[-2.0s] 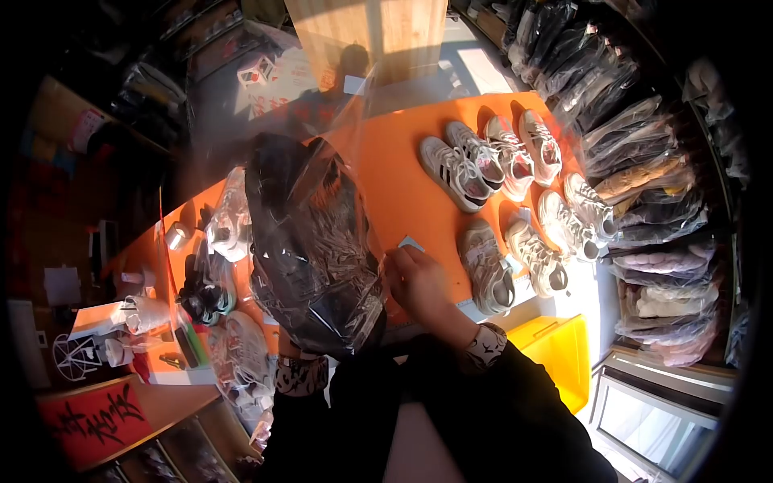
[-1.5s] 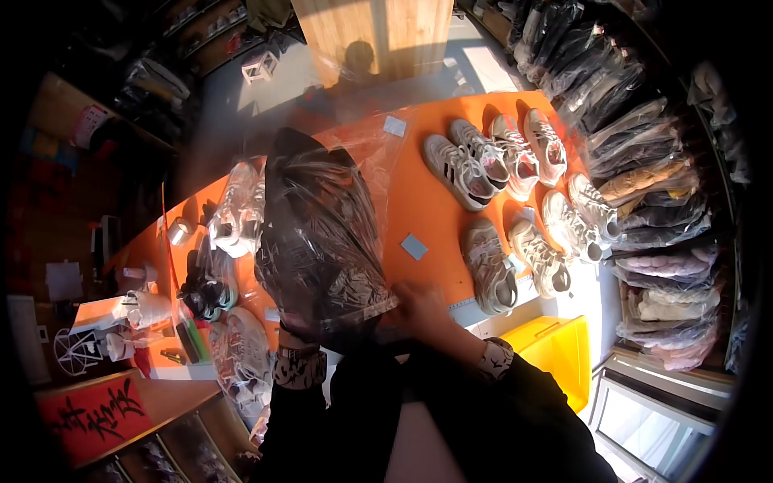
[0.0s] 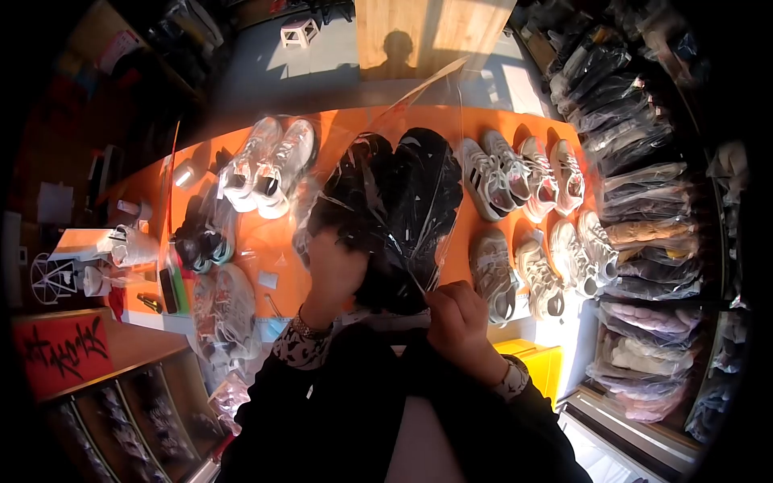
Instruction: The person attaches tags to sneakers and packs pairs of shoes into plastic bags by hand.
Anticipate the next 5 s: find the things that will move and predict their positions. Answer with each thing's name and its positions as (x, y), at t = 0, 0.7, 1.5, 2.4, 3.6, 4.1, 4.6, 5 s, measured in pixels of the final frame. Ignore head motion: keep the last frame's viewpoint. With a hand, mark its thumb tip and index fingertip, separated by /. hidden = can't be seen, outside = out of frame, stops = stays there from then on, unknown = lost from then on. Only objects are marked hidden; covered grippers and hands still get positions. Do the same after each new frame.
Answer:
pair of black sneakers: (389, 215) (401, 216) (412, 220) (400, 200) (381, 208) (374, 213) (350, 215) (374, 218)
clear plastic bag: (393, 199) (408, 200) (414, 206) (398, 181) (379, 187) (375, 197) (352, 196) (378, 205)
left hand: (367, 240)/(368, 224) (396, 262)/(387, 249) (423, 278)/(424, 254) (377, 243)/(372, 215) (351, 241)/(348, 211) (359, 271)/(360, 246) (323, 267)/(330, 249) (337, 256)/(339, 236)
right hand: (440, 303)/(431, 297) (426, 290)/(422, 285) (408, 253)/(404, 239) (426, 284)/(420, 272) (448, 276)/(450, 264) (433, 291)/(435, 282) (400, 292)/(407, 285) (431, 290)/(440, 277)

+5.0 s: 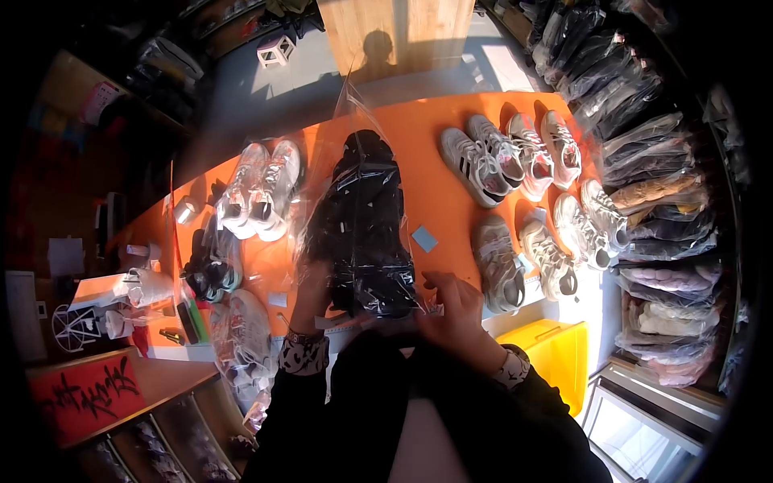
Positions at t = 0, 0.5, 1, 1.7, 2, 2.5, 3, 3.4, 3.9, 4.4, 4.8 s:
pair of black sneakers: (362, 227) (370, 220) (375, 222) (390, 224) (412, 229) (409, 223) (414, 230) (414, 230) (420, 233) (413, 229) (412, 222)
clear plastic bag: (360, 215) (371, 214) (378, 219) (390, 222) (410, 225) (408, 225) (413, 233) (413, 234) (417, 238) (413, 239) (415, 231)
left hand: (332, 269)/(332, 250) (345, 246)/(339, 233) (371, 256)/(360, 246) (422, 289)/(413, 265) (425, 307)/(423, 280) (417, 273)/(413, 253) (440, 285)/(433, 259) (437, 285)/(433, 273) (434, 296)/(421, 274) (429, 272)/(422, 253) (419, 321)/(426, 300)
right hand: (422, 292)/(428, 277) (413, 323)/(421, 320) (409, 325)/(411, 322) (372, 272)/(366, 254) (359, 315)/(354, 297) (432, 286)/(432, 264) (458, 280)/(459, 280) (469, 285)/(468, 286) (452, 296)/(458, 299) (444, 301)/(451, 303) (448, 296)/(453, 300)

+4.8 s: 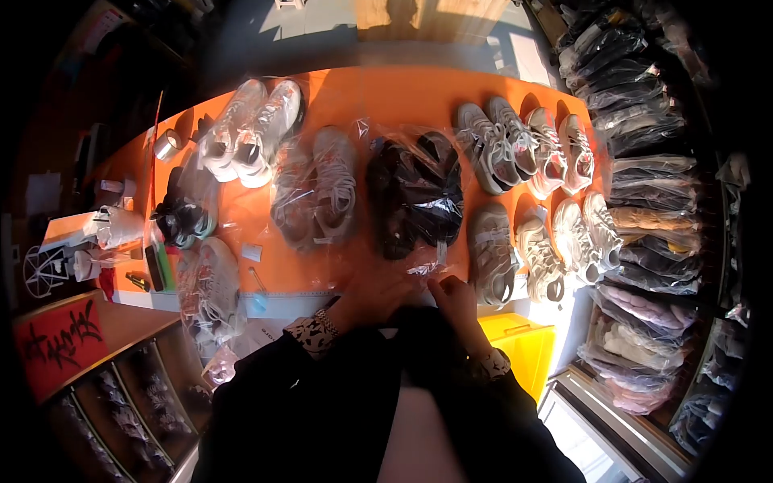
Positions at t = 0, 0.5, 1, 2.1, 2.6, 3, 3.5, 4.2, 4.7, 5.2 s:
pair of black sneakers: (414, 193) (408, 190) (406, 184) (428, 218) (413, 238) (419, 247) (427, 236) (432, 240) (432, 240) (430, 230)
clear plastic bag: (414, 203) (416, 193) (413, 187) (442, 212) (425, 236) (417, 245) (413, 236) (416, 237) (419, 241) (422, 224)
small white paper tag: hidden hidden hidden hidden hidden (477, 247) (477, 238) (474, 238) (460, 240) (381, 250)
left hand: (403, 301)/(415, 281) (379, 254)/(366, 233) (379, 267)/(380, 247) (349, 298)/(346, 284) (341, 297)/(338, 289) (357, 292)/(356, 281) (468, 264)/(471, 258) (462, 241)/(458, 237) (455, 235)/(456, 232) (384, 268)/(368, 208)
right hand: (437, 280)/(441, 284) (394, 253)/(397, 232) (404, 238)/(407, 223) (502, 169)/(489, 186) (468, 233)/(462, 244) (449, 295)/(464, 254) (459, 291)/(461, 272) (460, 273)/(472, 248) (454, 273)/(464, 258) (463, 219)/(465, 225)

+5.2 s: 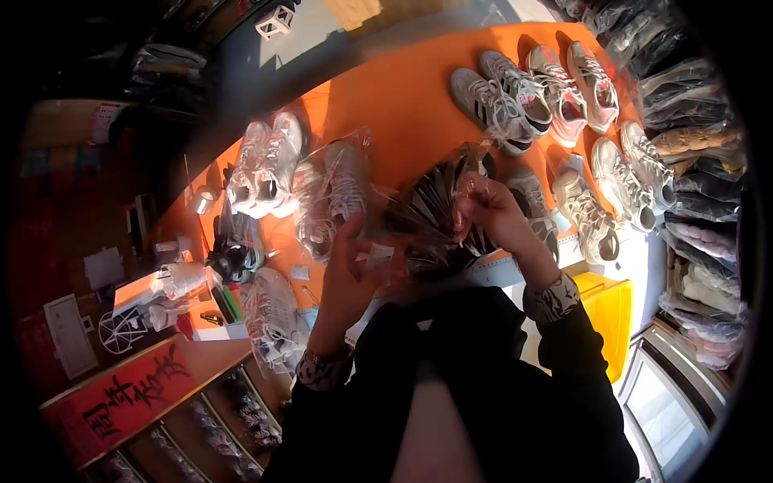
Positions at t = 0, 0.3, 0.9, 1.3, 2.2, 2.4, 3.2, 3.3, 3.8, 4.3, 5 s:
pair of black sneakers: (441, 217) (433, 199) (419, 173) stops
clear plastic bag: (437, 211) (430, 187) (420, 167) stops
small white paper tag: (379, 255) (360, 280) (383, 257) (383, 274) (384, 325) (383, 330) (390, 339) (392, 340) (394, 337) (414, 305) (479, 184)
left hand: (388, 271)/(360, 217) (373, 285)/(356, 257) (386, 263)/(387, 269) (396, 272)/(384, 275) (382, 294)/(387, 298) (380, 302)/(385, 304) (384, 319)/(392, 317) (382, 316)/(390, 313) (393, 319)/(395, 313) (408, 286)/(413, 289) (383, 293)/(382, 293)
right hand: (459, 201)/(462, 206) (406, 164)/(412, 162) (395, 256)/(398, 251) (390, 255)/(403, 259) (398, 303)/(399, 281) (395, 309)/(399, 286) (400, 317)/(400, 306) (402, 317)/(402, 308) (402, 319)/(401, 309) (427, 307)/(428, 304) (476, 180)/(489, 176)

